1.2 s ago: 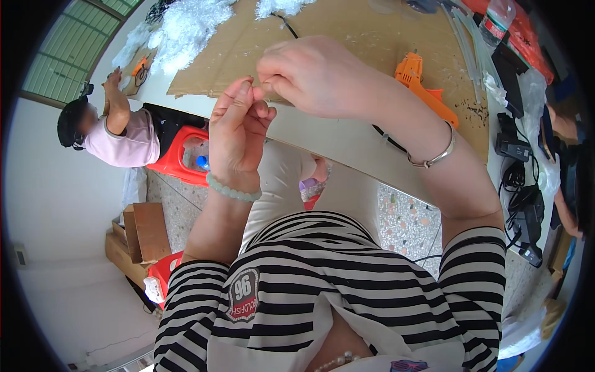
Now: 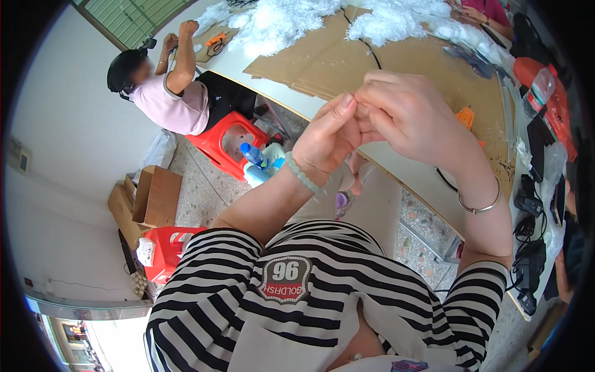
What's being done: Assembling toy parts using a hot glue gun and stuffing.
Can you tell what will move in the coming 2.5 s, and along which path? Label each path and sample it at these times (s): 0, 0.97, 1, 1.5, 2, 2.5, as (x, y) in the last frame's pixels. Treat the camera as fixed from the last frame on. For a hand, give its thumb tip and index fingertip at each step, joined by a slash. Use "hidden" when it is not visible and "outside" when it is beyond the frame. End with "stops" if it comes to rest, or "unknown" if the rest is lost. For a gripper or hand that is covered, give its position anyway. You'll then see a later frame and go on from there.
small tuft of thin white fibers: (356, 99) (298, 89) (296, 88) (303, 75) (313, 78) (312, 80)
left hand: (343, 90)/(376, 92) (306, 89)/(307, 85) (305, 89)/(307, 84) (306, 78)/(310, 72) (314, 76)/(318, 66) (312, 77)/(318, 69)
right hand: (374, 106)/(375, 105) (447, 64)/(442, 58) (449, 67)/(444, 61) (452, 71)/(445, 66) (436, 74)/(435, 76) (432, 82)/(431, 78)

